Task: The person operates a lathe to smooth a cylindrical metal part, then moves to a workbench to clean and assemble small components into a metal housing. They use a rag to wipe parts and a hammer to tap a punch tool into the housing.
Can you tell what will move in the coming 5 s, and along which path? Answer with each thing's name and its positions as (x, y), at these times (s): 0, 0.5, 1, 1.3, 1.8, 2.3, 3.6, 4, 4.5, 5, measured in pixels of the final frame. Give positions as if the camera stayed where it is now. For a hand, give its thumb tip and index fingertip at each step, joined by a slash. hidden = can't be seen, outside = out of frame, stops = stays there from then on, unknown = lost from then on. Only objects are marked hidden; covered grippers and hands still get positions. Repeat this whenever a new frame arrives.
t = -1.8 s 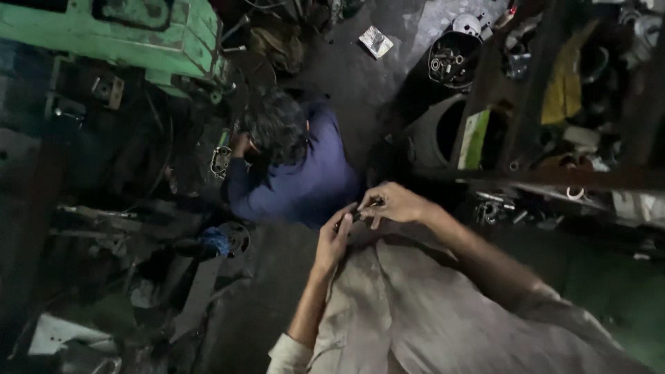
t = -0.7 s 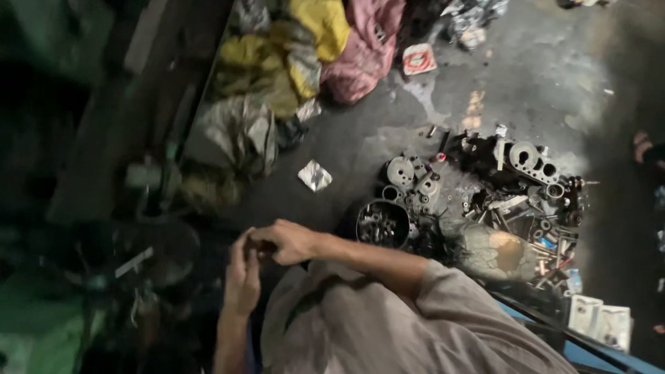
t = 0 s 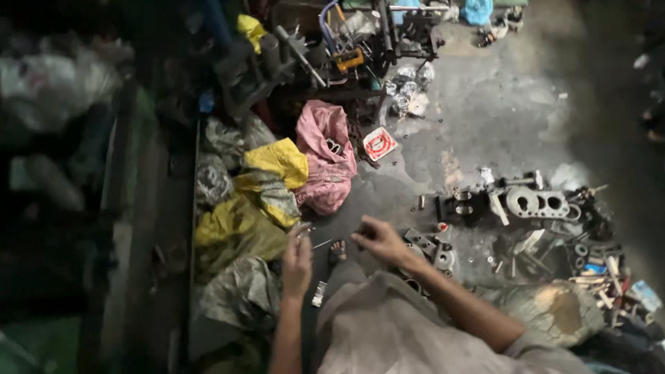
thin metal engine valve: (326, 242) (440, 128) (554, 40) outside outside outside outside outside outside outside
left hand: (305, 238)/(310, 224) (434, 114)/(439, 109) (551, 26)/(554, 27) outside outside outside outside outside outside outside
right hand: (351, 235)/(357, 234) (451, 134)/(450, 135) (563, 51)/(560, 53) outside outside outside outside outside outside outside

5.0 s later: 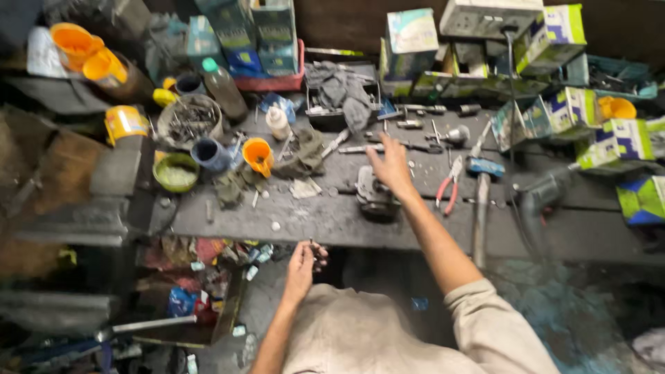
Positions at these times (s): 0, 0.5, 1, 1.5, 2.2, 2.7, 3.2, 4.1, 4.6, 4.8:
thin metal engine valve: (314, 252) (330, 188) (346, 127) hidden hidden (353, 148) (284, 151) hidden hidden hidden
grey cloth rag: (341, 89) (350, 56) (387, 94) (374, 111) (329, 156) (372, 140) (325, 151) (340, 160) (399, 141) (407, 130)
left hand: (308, 247)/(319, 248) (283, 175)/(294, 184) (370, 120)/(355, 114) (356, 116)/(346, 100) (313, 132)/(317, 134) (377, 144)/(361, 138) (295, 150)/(303, 134) (314, 145)/(324, 145) (373, 156)/(373, 150) (378, 132)/(382, 129)
right hand: (367, 152)/(380, 134) (426, 38)/(409, 23) (484, 79)/(449, 54) (433, 92)/(414, 58) (436, 128)/(382, 139) (400, 172)/(390, 137) (451, 147)/(424, 119) (460, 138)/(410, 117) (433, 172)/(410, 133) (451, 171)/(425, 123)

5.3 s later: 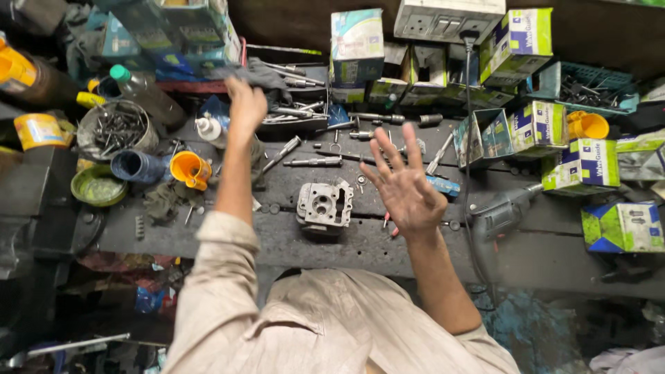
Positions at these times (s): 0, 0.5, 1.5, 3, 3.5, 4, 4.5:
thin metal engine valve: hidden hidden (340, 163) hidden hidden (322, 173) hidden
grey cloth rag: (260, 78) (255, 86) (335, 146) (314, 153) (320, 155) (323, 152) (328, 155)
left hand: (254, 83)/(242, 73) (337, 174)/(344, 160) (283, 156)/(296, 165) (313, 187)/(301, 157) (321, 185)/(308, 153) (322, 191)/(306, 153) (324, 187)/(320, 163)
right hand: (419, 178)/(403, 127) (339, 189)/(340, 172) (350, 174)/(357, 164) (324, 178)/(331, 173) (327, 176)/(331, 170) (331, 179)/(337, 170) (334, 185)/(337, 173)

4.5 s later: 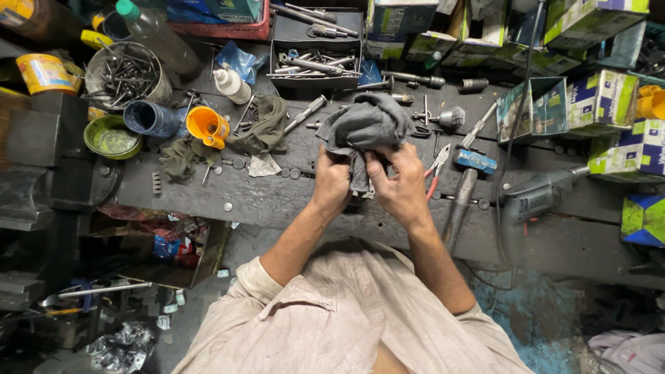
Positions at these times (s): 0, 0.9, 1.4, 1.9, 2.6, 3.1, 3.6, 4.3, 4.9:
thin metal engine valve: hidden hidden (396, 162) (399, 158) (350, 148) (367, 155) (370, 147) (373, 137) (314, 99)
small cylindrical metal valve guide: hidden hidden hidden (392, 152) (361, 162) (358, 154) (331, 162) (278, 70) hidden
grey cloth rag: (365, 125) (361, 145) (357, 121) (316, 52) (316, 52) (316, 52) (316, 52) (309, 48) (321, 70)
left hand: (353, 157)/(351, 131) (348, 153)/(353, 132) (320, 108)/(331, 108) (377, 148)/(384, 128) (351, 146)/(357, 127) (360, 147)/(374, 144) (336, 164)/(333, 150) (296, 57)/(279, 63) (314, 109)/(313, 102)
right hand: (368, 159)/(372, 145) (384, 161)/(381, 154) (382, 162)/(382, 157) (402, 163)/(403, 163) (369, 180)/(365, 178) (379, 181)/(372, 173) (384, 156)/(378, 149) (374, 156)/(372, 148) (330, 117)/(322, 114)

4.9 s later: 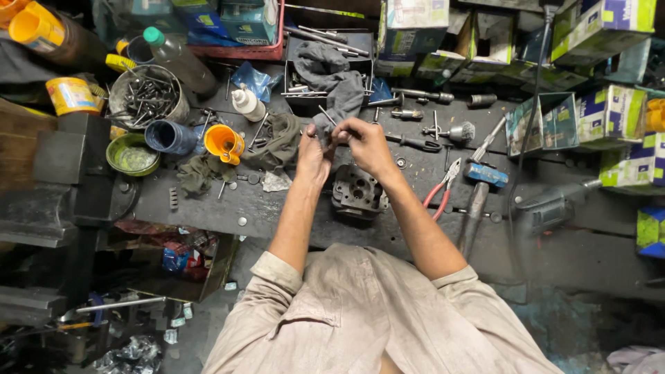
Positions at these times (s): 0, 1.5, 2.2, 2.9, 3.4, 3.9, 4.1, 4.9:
thin metal engine valve: (328, 117) (372, 119) (368, 115) (352, 113) (362, 120) (402, 131) (407, 135) (366, 156)
grey cloth rag: (335, 88) (316, 60) (331, 92) (336, 98) (343, 95) (322, 62) stops
left hand: (327, 126)/(326, 119) (290, 49)/(285, 55) (329, 113)/(333, 112) (342, 126)/(344, 127) (354, 116)/(355, 116) (290, 56)/(286, 49) (309, 98)/(300, 99) (352, 149)/(360, 143)
right hand: (344, 134)/(336, 131) (383, 135)/(389, 141) (378, 129)/(375, 137) (370, 136)/(363, 133) (365, 133)/(364, 134) (409, 148)/(418, 152) (420, 154)/(421, 161) (388, 180)/(391, 187)

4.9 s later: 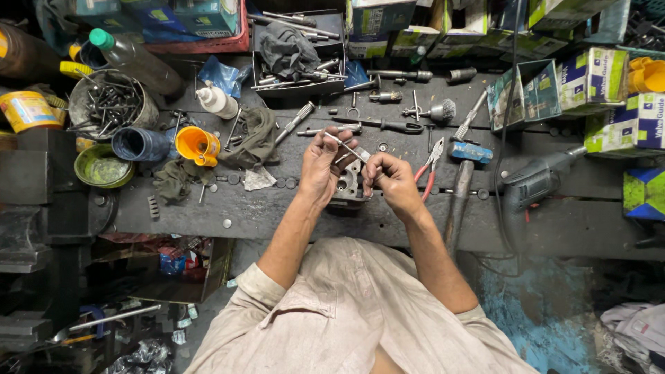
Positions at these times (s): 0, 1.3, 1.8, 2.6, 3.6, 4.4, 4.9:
thin metal engine valve: (344, 145) (345, 150) (339, 150) hidden hidden (416, 206) (427, 200)
small cylindrical metal valve guide: (362, 157) (335, 144) (340, 160) hidden (325, 187) hidden hidden
red-handled pliers: (428, 168) (428, 168) (428, 168) (428, 168) (428, 168) (435, 165) (441, 170)
left hand: (329, 140)/(337, 133) (336, 143)/(339, 136) (332, 149)/(343, 145) (358, 179)/(359, 160) (327, 193)/(328, 171) (355, 205)/(390, 159) (357, 195)/(399, 166)
right hand: (368, 169)/(372, 176) (364, 169)/(361, 173) (357, 167)/(351, 168) (365, 166)/(374, 153) (427, 108)/(423, 104) (422, 177)/(413, 188) (431, 167)/(422, 180)

